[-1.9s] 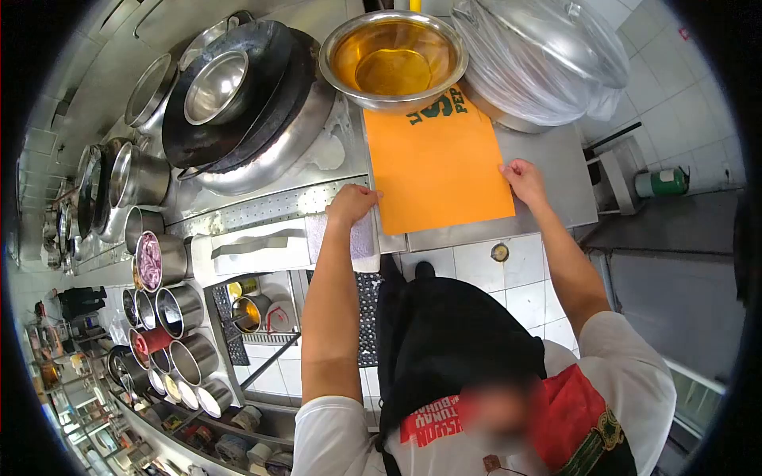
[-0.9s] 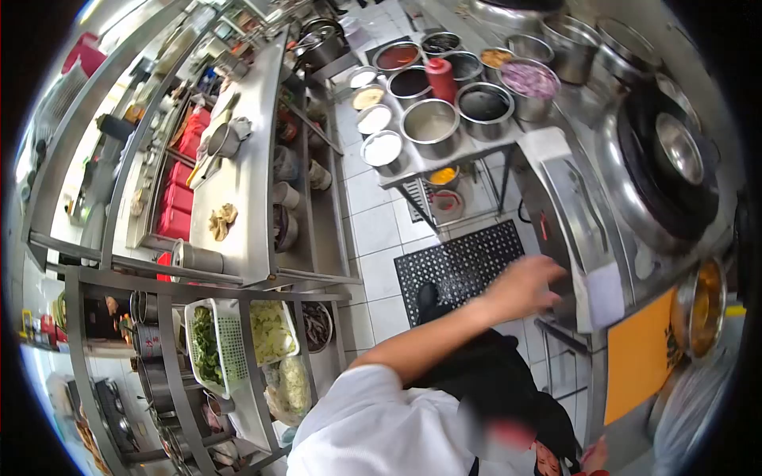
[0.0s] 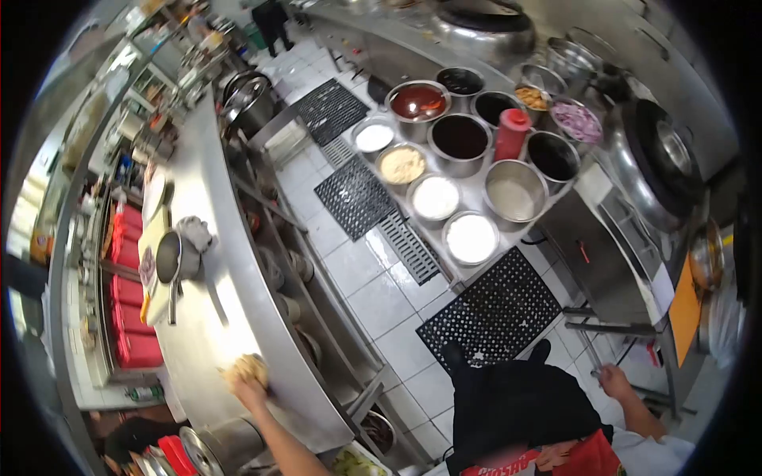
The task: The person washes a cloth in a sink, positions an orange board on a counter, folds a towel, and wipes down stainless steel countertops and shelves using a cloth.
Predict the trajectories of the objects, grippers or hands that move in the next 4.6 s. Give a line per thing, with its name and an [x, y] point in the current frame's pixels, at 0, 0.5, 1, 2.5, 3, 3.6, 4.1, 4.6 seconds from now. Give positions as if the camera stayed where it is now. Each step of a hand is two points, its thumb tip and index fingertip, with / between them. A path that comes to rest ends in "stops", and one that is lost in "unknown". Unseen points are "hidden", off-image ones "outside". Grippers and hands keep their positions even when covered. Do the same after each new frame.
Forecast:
yellow cloth: [246, 372] [648, 327] [688, 322] [683, 369] [671, 408] [615, 354] [443, 357] [215, 271]
left hand: [246, 376]/[239, 375] [636, 365]/[642, 347] [662, 326]/[655, 325] [663, 312]/[656, 320] [660, 327]/[652, 334] [501, 375]/[498, 374] [408, 357]/[417, 338] [135, 437]/[108, 428]
right hand: [601, 376]/[599, 369] [652, 327]/[652, 313] [684, 316]/[693, 316] [687, 365]/[691, 364] [670, 403]/[678, 400] [625, 359]/[625, 348] [433, 397]/[430, 383] [189, 274]/[186, 266]

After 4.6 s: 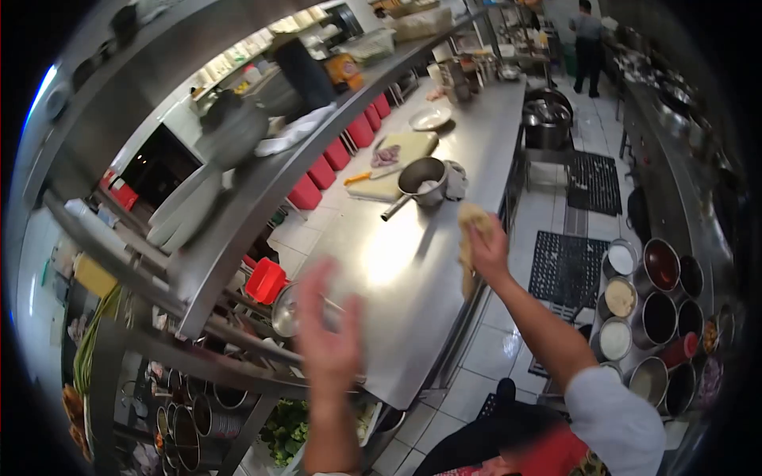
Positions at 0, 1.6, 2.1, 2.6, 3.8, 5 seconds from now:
yellow cloth: [473, 238] [467, 212] stops
white towel with striped edge: [455, 178] [502, 137] [568, 159] [614, 179] [627, 186] [606, 169]
long-handled steel saucepan: [423, 182] [423, 182] [478, 138] [516, 108] [679, 101] hidden
left hand: [354, 297]/[327, 265] [406, 217]/[391, 202] unknown
right hand: [470, 229]/[471, 221] [504, 115]/[504, 114] unknown

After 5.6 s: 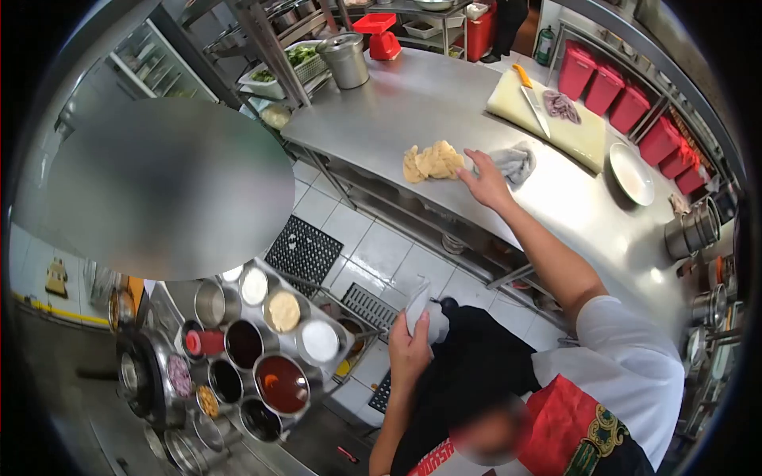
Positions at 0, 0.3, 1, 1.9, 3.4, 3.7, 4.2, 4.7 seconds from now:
yellow cloth: [432, 162] [397, 132] [530, 199] [585, 189] stops
white towel with striped edge: [426, 315] [391, 257] [367, 222] [369, 102] [378, 30] [383, 88] [387, 137] [390, 129]
left hand: [423, 314]/[423, 308] [388, 260]/[385, 261] [372, 222]/[373, 227] [362, 99]/[351, 96] [340, 16]/[345, 13] [323, 105]/[330, 101] [353, 113]/[355, 117] [379, 104]/[379, 95]
right hand: [457, 174]/[469, 154] [378, 135]/[392, 115] [523, 197]/[507, 186] [384, 105]/[383, 102] [458, 24]/[466, 28] [434, 133]/[433, 126] [439, 135]/[442, 142] [424, 143]/[442, 146]

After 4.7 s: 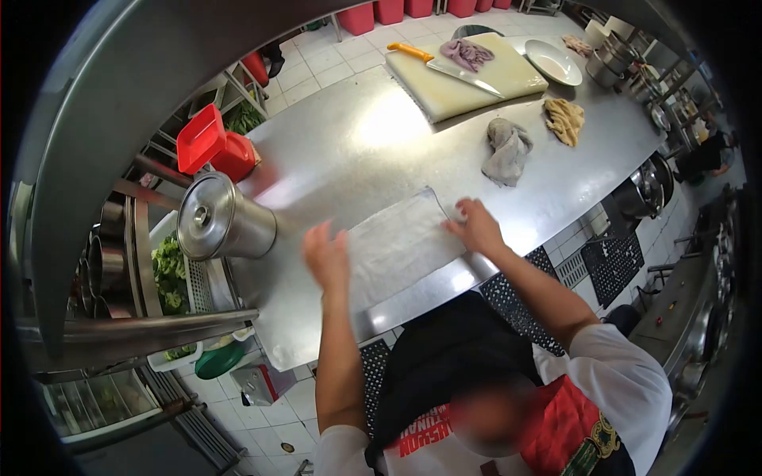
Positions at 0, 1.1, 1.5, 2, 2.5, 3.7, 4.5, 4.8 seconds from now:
white towel with striped edge: [396, 246] [359, 155] [392, 249] [387, 241] [387, 237] [350, 242] [349, 280] [350, 297]
left hand: [342, 233]/[329, 224] [326, 222]/[330, 204] [391, 316]/[388, 307] [382, 283]/[363, 271] [354, 243]/[346, 237] [340, 269]/[342, 258] [335, 284]/[326, 287] [341, 291]/[328, 285]
right hand: [446, 224]/[460, 207] [429, 167]/[417, 163] [453, 266]/[446, 260] [432, 249]/[428, 235] [409, 212]/[408, 205] [371, 260]/[366, 254] [361, 268]/[376, 260] [366, 285]/[381, 276]

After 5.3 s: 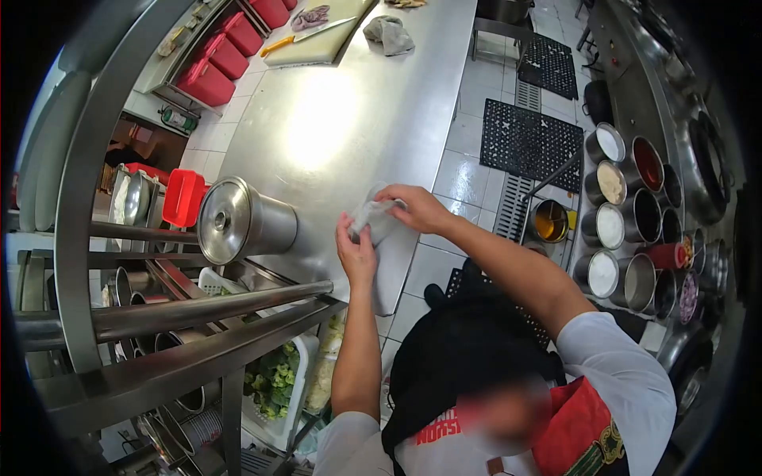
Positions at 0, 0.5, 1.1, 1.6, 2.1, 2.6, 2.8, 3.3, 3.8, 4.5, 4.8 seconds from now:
white towel with striped edge: [374, 218] [382, 214] [390, 229] [527, 347] [581, 467] [584, 462] [587, 459] [587, 459] [589, 463] [589, 460] [587, 475]
left hand: [363, 227]/[346, 219] [390, 238]/[379, 232] [377, 231]/[369, 232] [525, 341]/[523, 316] [584, 462]/[583, 456] [582, 459]/[578, 457] [586, 457]/[579, 457] [575, 468]/[592, 457] [580, 459]/[589, 460] [583, 456]/[588, 447] [582, 471]/[594, 465]
right hand: [393, 210]/[379, 200] [411, 210]/[394, 197] [402, 213]/[409, 209] [543, 345]/[545, 333] [592, 465]/[594, 462] [594, 457]/[597, 453] [597, 455]/[601, 451] [589, 458]/[599, 451] [568, 475]/[571, 475] [590, 462]/[602, 458] outside

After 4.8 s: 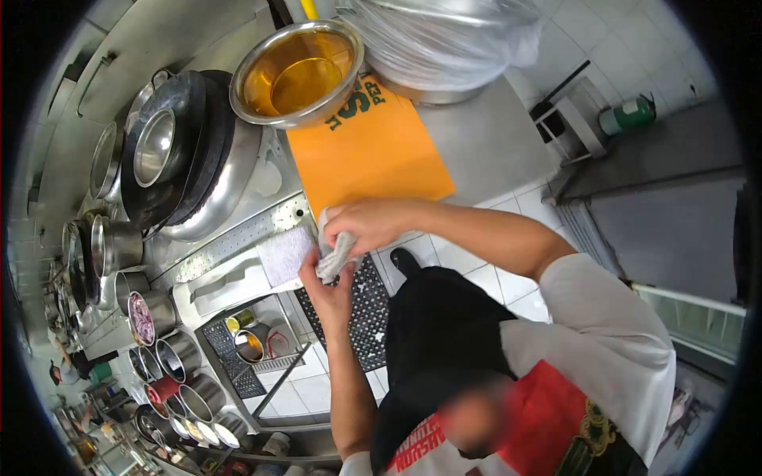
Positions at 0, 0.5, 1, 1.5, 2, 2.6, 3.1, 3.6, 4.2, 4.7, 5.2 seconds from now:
white towel with striped edge: [336, 252] [515, 173] [500, 156] [499, 156] [494, 161] [495, 163] [505, 169] [491, 157] [373, 227] [333, 236] [328, 238]
left hand: [342, 261]/[315, 257] [489, 186]/[494, 170] [479, 197]/[468, 187] [488, 185]/[483, 193] [485, 198]/[476, 196] [509, 200]/[491, 168] [504, 204]/[509, 186] [482, 152]/[463, 160] [370, 248]/[361, 254] [331, 252]/[336, 261] [334, 258]/[343, 262]
right hand: [354, 257]/[339, 246] [527, 182]/[530, 170] [513, 151]/[509, 137] [492, 125]/[490, 119] [477, 132]/[477, 123] [483, 151]/[468, 129] [526, 198]/[517, 186] [499, 143]/[505, 140] [361, 207]/[353, 196] [316, 225]/[306, 210] [326, 250]/[303, 223]

